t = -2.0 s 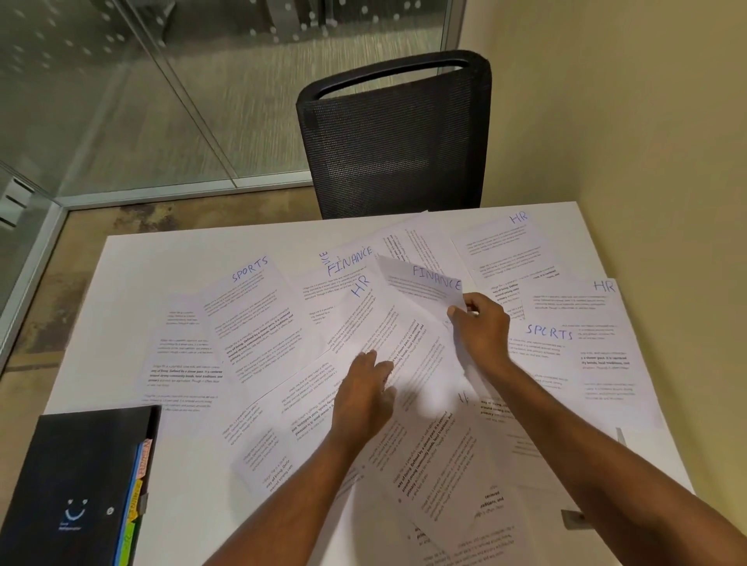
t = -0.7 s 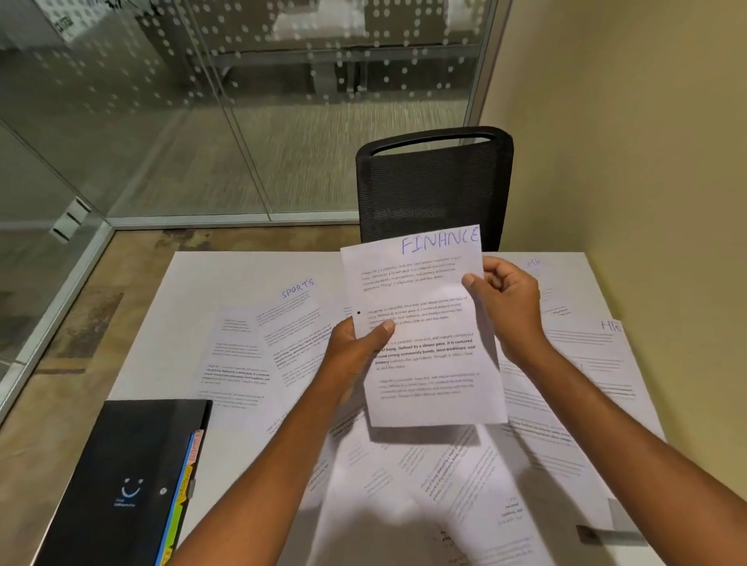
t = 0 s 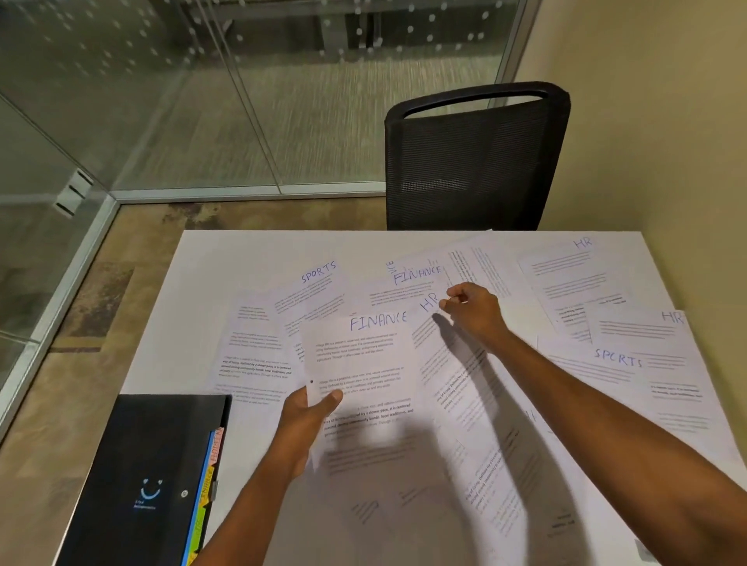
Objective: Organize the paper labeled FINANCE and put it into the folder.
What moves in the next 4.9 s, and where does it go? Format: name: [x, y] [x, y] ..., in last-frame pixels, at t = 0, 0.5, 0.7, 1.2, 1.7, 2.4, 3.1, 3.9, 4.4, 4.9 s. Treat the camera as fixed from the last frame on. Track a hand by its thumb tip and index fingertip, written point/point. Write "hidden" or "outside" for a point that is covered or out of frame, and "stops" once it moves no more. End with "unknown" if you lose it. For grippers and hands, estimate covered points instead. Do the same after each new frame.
paper labeled FINANCE: [368, 397] [350, 396] [352, 392] [354, 393] [355, 396] [359, 429] hidden hidden hidden hidden
paper labeled FINANCE: [394, 294] [398, 301] [398, 301] [403, 296] [467, 270] [486, 369] [389, 444] [371, 399] [364, 379] [365, 379]
paper labeled FINANCE: [469, 263] [469, 263] [469, 263] [469, 263] [469, 263] [469, 263] [469, 263] [448, 270] [442, 271] [442, 273]
left hand: [339, 394]/[335, 374] [323, 389]/[328, 382] [326, 386]/[329, 378] [324, 386]/[327, 376] [326, 391]/[324, 372] [336, 410]/[337, 394] [356, 424]/[354, 400] [344, 371]/[342, 358] [341, 349]/[337, 343] [335, 349]/[327, 347]
right hand: [442, 303]/[448, 297] [416, 288]/[442, 272] [416, 290]/[442, 271] [425, 289]/[438, 273] [482, 242]/[500, 214] [502, 305]/[524, 248] [416, 385]/[429, 343] [467, 301]/[472, 264] [456, 290]/[463, 253] [456, 286]/[459, 237]

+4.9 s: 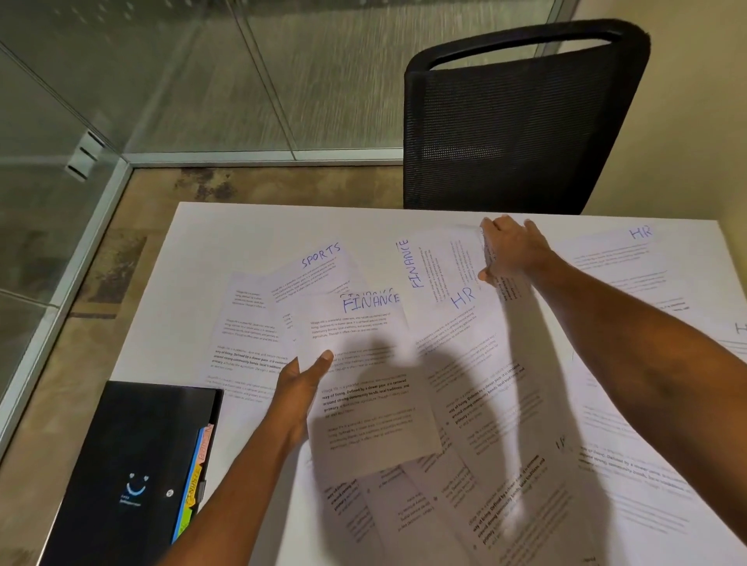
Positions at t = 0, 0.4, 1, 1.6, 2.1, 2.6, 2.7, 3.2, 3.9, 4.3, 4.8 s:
paper labeled FINANCE: [368, 383] [361, 386] [346, 403] [307, 490] hidden hidden hidden hidden hidden hidden hidden
paper labeled FINANCE: [465, 263] [462, 267] [508, 241] [425, 404] [364, 504] [360, 546] [365, 540] outside outside outside [533, 549]
left hand: [333, 352]/[326, 346] [324, 352]/[315, 351] [328, 379]/[327, 362] [302, 417]/[309, 383] [303, 470]/[310, 417] [306, 497]/[325, 445] [321, 506]/[337, 452] [398, 563]/[374, 488] outside/[459, 544] outside/[505, 537] [494, 557]/[475, 508]
right hand: [479, 280]/[488, 222] [490, 257]/[490, 236] [563, 205]/[545, 201] [529, 409]/[516, 387] [465, 491]/[464, 460] [421, 546]/[420, 496] [432, 555]/[431, 495] outside/[486, 517] [558, 540]/[552, 490] [650, 512]/[662, 482] [654, 517]/[744, 517]

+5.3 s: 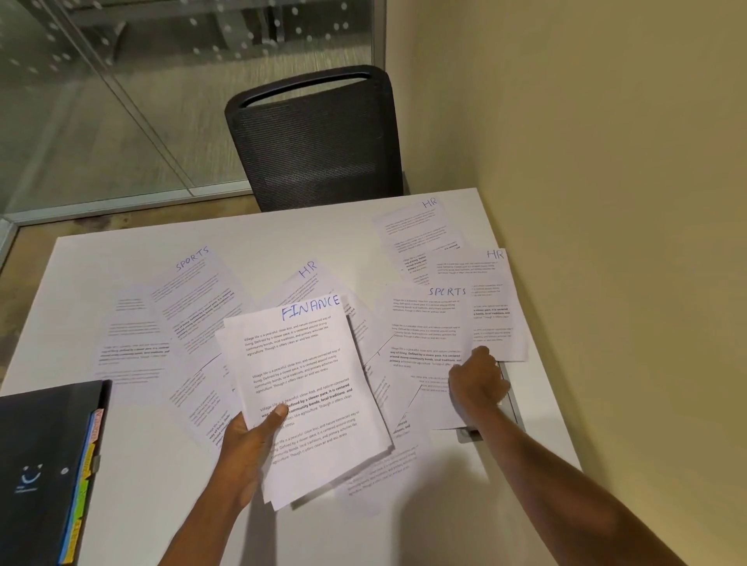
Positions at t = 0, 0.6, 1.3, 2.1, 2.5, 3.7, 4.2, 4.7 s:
paper labeled FINANCE: [306, 397] [294, 398] [287, 395] [300, 411] [289, 411] [250, 423] [245, 421] [265, 413]
paper labeled FINANCE: hidden hidden hidden hidden [480, 374] [433, 341] [459, 298] [493, 302]
paper labeled SPORTS: [427, 350] [446, 294] [449, 278] [428, 244] stops
paper labeled SPORTS: hidden [432, 372] [432, 372] [433, 368] [431, 368] [408, 359] [414, 332] [453, 326]
left hand: [286, 411]/[281, 388] [273, 415]/[268, 391] [271, 412]/[264, 387] [283, 425]/[275, 397] [270, 428]/[263, 401] [232, 443]/[229, 423] [225, 441]/[223, 422] [248, 427]/[242, 409]
right hand: [460, 369]/[476, 361] [496, 304]/[491, 295] [484, 304]/[491, 292] [447, 393]/[496, 382] [474, 393]/[482, 380] [457, 420]/[455, 399] [464, 366]/[472, 347] [494, 352]/[499, 338]

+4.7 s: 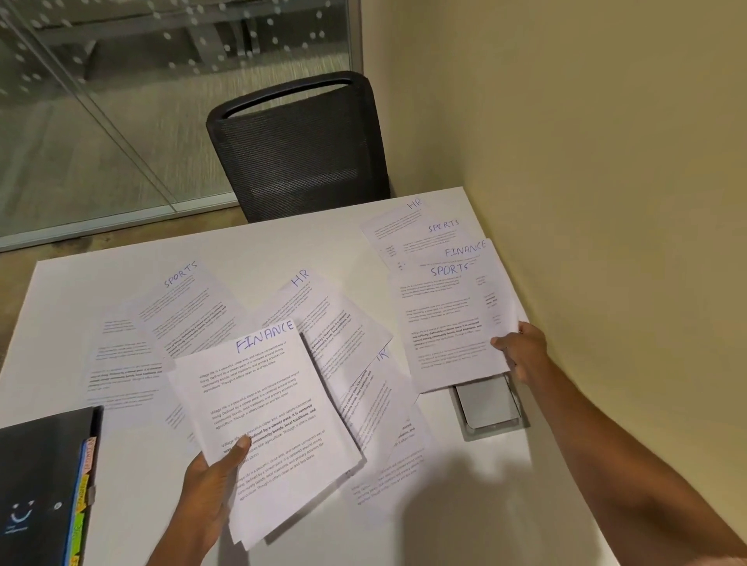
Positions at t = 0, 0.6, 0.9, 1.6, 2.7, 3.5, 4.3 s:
paper labeled FINANCE: [266, 427] [291, 417] [293, 422] [269, 441] hidden hidden hidden
paper labeled FINANCE: [488, 298] [495, 289] [503, 274] [478, 222] [155, 484] [141, 481] [163, 451]
paper labeled HR: [327, 327] [327, 327] [327, 327] [327, 327] [327, 327] [327, 327] [308, 305]
left hand: [250, 444]/[242, 425] [276, 431]/[265, 406] [277, 437]/[266, 411] [249, 462]/[241, 435] [110, 505]/[121, 481] [98, 504]/[104, 477] [130, 481]/[129, 461]
right hand: [492, 348]/[497, 333] [532, 331]/[524, 323] [552, 311]/[546, 305] [554, 276]/[554, 264] [249, 520]/[243, 512] [318, 420]/[335, 385] [348, 350]/[341, 346]

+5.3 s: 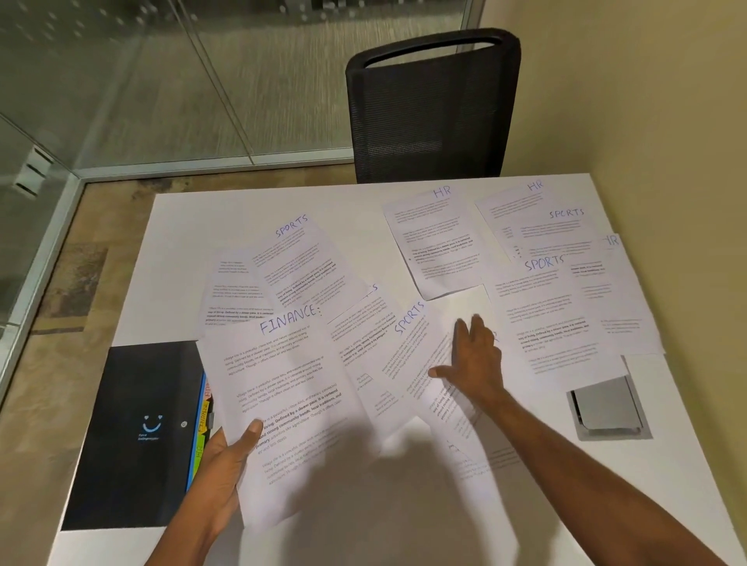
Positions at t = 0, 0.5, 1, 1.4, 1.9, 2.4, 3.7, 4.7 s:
paper labeled FINANCE: [286, 408] [288, 418] [287, 417] [279, 424] [257, 426] [236, 438] [233, 435] [216, 451]
paper labeled SPORTS: [434, 359] [431, 365] [439, 365] [497, 349] [504, 343] stops
paper labeled SPORTS: [368, 344] [368, 344] [368, 344] [368, 344] [368, 359] [368, 360] [436, 322] [436, 322]
left hand: [262, 427]/[257, 408] [263, 437]/[256, 415] [259, 438]/[254, 416] [249, 444]/[244, 421] [231, 451]/[231, 433] [210, 458]/[208, 444] [206, 459]/[204, 443] [185, 477]/[184, 461]
right hand: [426, 376]/[462, 325] [427, 381]/[458, 335] [467, 340]/[465, 323] [533, 319]/[540, 305] [376, 345]/[416, 320] [376, 356]/[406, 322] [351, 375]/[379, 343] [392, 369]/[400, 362]

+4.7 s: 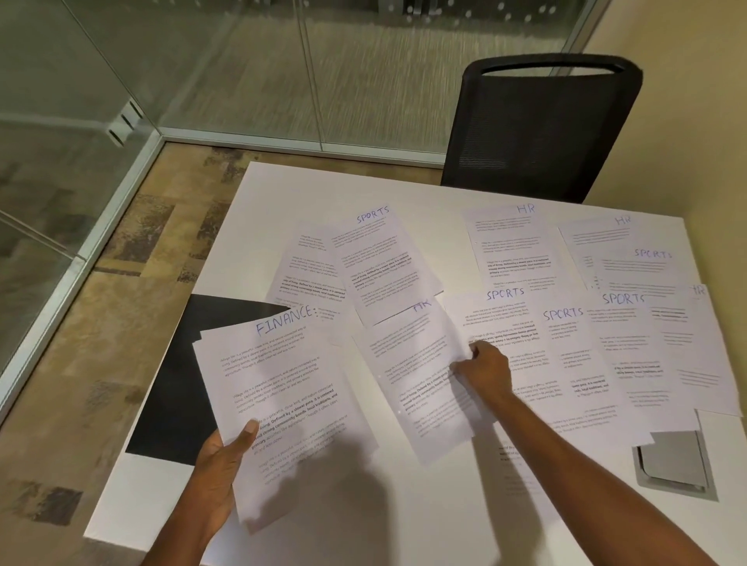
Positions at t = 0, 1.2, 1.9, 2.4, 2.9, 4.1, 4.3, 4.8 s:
paper labeled FINANCE: [286, 411] [276, 405] [272, 402] [265, 405] [256, 402] [281, 384] [304, 384] [323, 433]
paper labeled FINANCE: [307, 274] [307, 274] [307, 274] [318, 279] [316, 278] [368, 256] [381, 283] [421, 395]
paper labeled HR: [423, 376] [422, 336] stops
paper labeled SPORTS: [383, 265] [378, 263] [429, 256] [427, 249] stops
left hand: [258, 428]/[256, 413] [240, 417]/[238, 405] [236, 416]/[239, 402] [231, 417]/[234, 407] [225, 417]/[224, 406] [251, 399]/[254, 383] [275, 395]/[278, 379] [328, 415]/[336, 395]
right hand: [457, 371]/[469, 366] [394, 301]/[430, 275] [474, 289]/[488, 278] [342, 306]/[376, 264] [330, 311]/[358, 271] [412, 291]/[417, 279] [434, 322]/[439, 299] [489, 409]/[486, 374]

